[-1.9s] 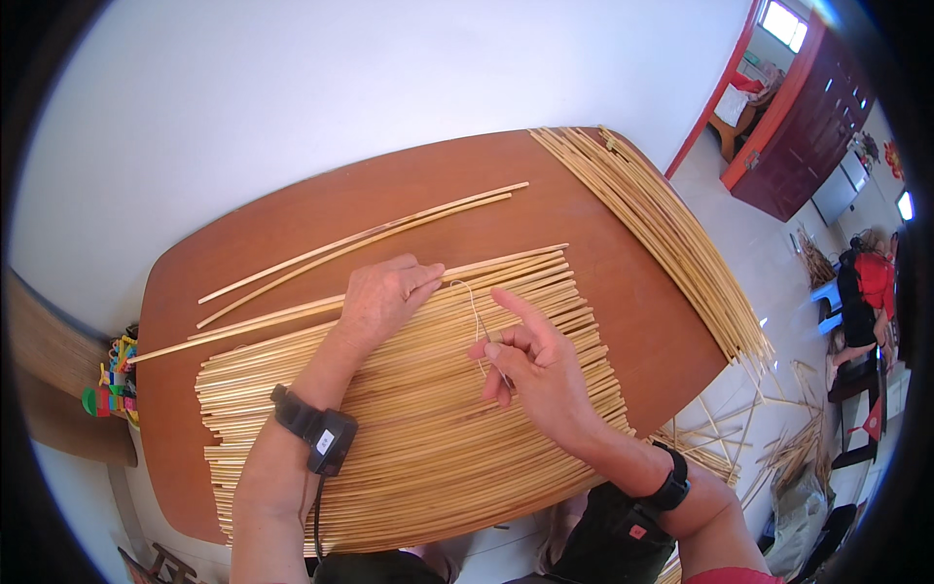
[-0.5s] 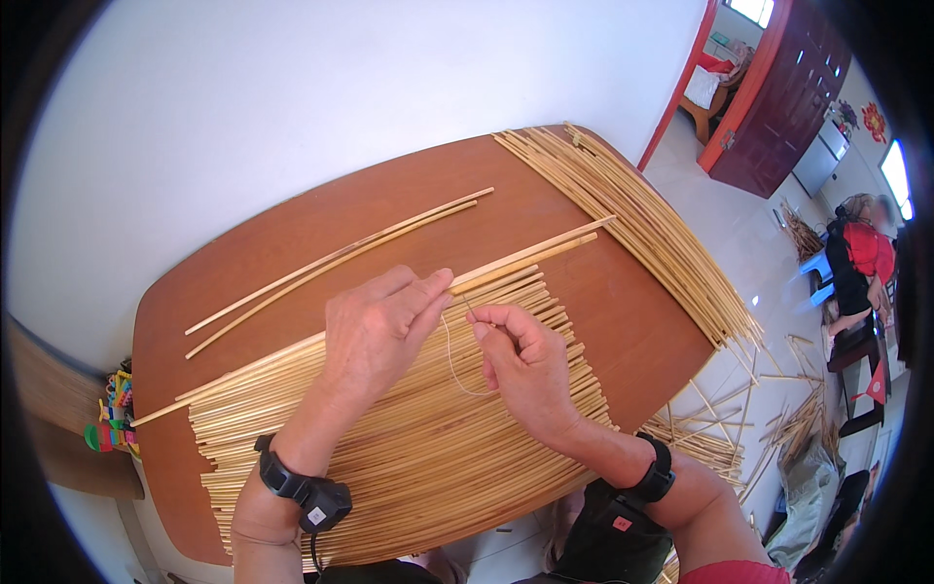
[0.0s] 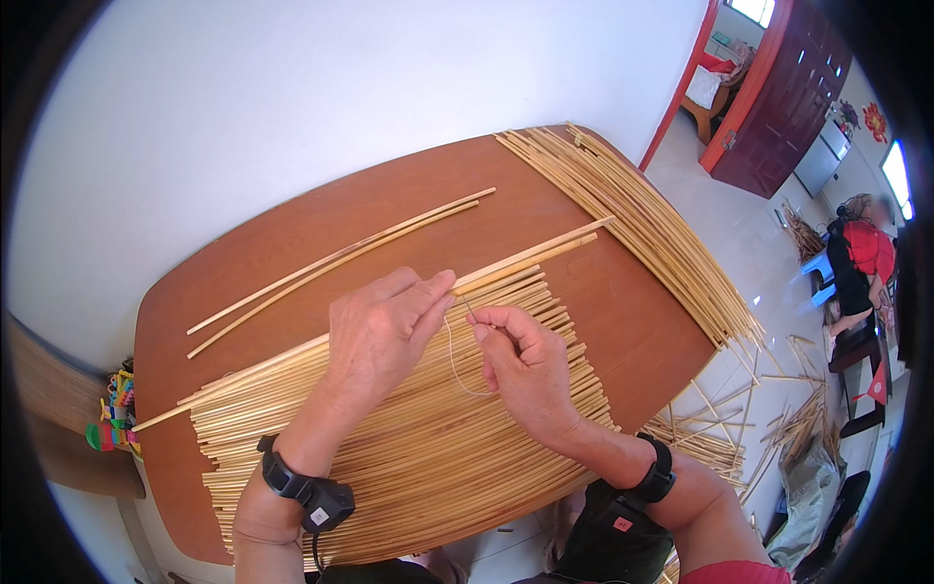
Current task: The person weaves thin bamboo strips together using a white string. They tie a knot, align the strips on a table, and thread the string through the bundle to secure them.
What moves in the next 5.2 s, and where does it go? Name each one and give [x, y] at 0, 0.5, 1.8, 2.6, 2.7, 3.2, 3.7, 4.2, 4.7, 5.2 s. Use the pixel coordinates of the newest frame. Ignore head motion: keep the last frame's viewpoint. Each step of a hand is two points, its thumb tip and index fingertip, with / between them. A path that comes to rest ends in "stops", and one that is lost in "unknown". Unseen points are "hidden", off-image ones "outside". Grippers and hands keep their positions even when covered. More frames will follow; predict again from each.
pair of thin bamboo strips: [401, 304] [400, 304] [396, 338] [427, 351] [425, 344] [421, 370] [411, 360] [402, 364] [363, 321] [336, 310]
white string with needle: hidden hidden [456, 375] [476, 388] [474, 386] [508, 345] [500, 362] [500, 357] [458, 317] [445, 319]
left hand: [448, 301]/[449, 280] [447, 300]/[448, 281] [458, 320]/[451, 303] [470, 342]/[476, 322] [470, 341]/[477, 312] [475, 366]/[488, 332] [471, 346]/[478, 326] [478, 357]/[482, 332] [429, 297]/[430, 284] [415, 283]/[404, 282]

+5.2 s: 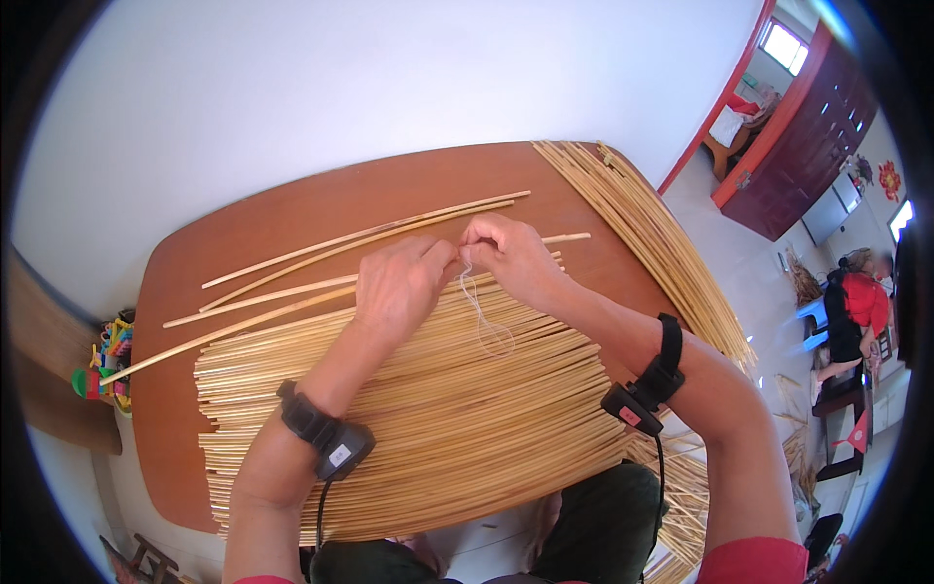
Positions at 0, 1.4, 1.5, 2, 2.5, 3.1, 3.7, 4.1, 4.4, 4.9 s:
pair of thin bamboo strips: [372, 280] [364, 282] [363, 283] [362, 285] [362, 285] [368, 294] [369, 300] [369, 299] [372, 297] [373, 292]
white string with needle: [476, 304] [451, 261] [451, 260] [460, 258] [474, 268] [454, 255] [452, 252] [458, 249] [457, 247] [450, 253]
left hand: [454, 266]/[443, 263] [444, 276]/[435, 274] [444, 276]/[436, 274] [439, 278]/[434, 274] [440, 279]/[433, 275] [437, 277]/[436, 268] [434, 286]/[435, 280] [431, 286]/[431, 280] [436, 291]/[437, 281] [437, 297]/[437, 279]
right hand: [467, 251]/[471, 250] [461, 264]/[457, 262] [463, 266]/[459, 265] [460, 234]/[460, 251] [469, 255]/[471, 266] [453, 232]/[444, 242] [458, 224]/[453, 235] [464, 221]/[460, 233] stops

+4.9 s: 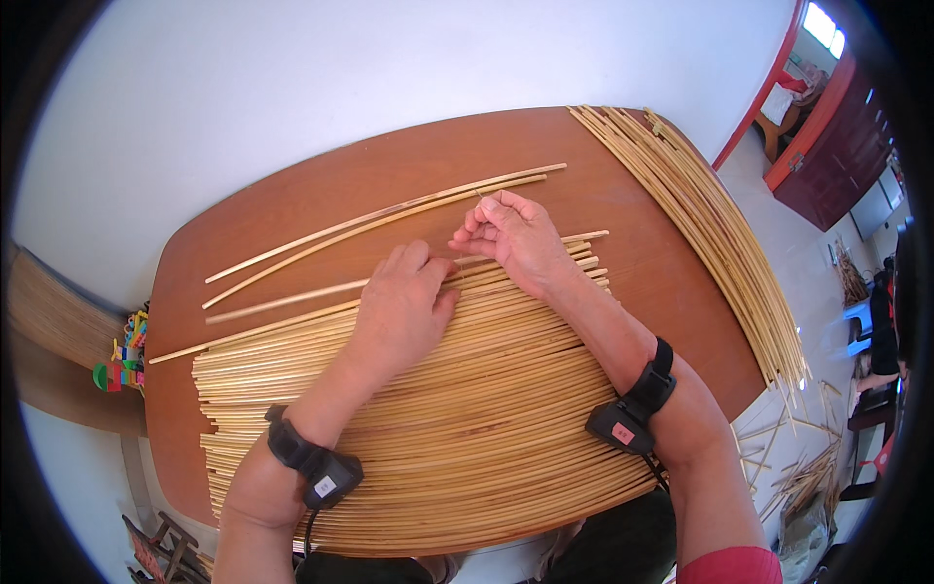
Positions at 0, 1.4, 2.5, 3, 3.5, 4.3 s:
pair of thin bamboo strips: [374, 289] [377, 301] [343, 300] [338, 303] [345, 295] [358, 294]
white string with needle: [467, 241] [468, 249] [490, 247] [493, 247] [493, 245] [479, 247]
left hand: [450, 294]/[450, 272] [437, 284]/[455, 269] [450, 331]/[416, 265] [369, 338]/[340, 280] [359, 337]/[333, 280] [351, 321]/[339, 275]

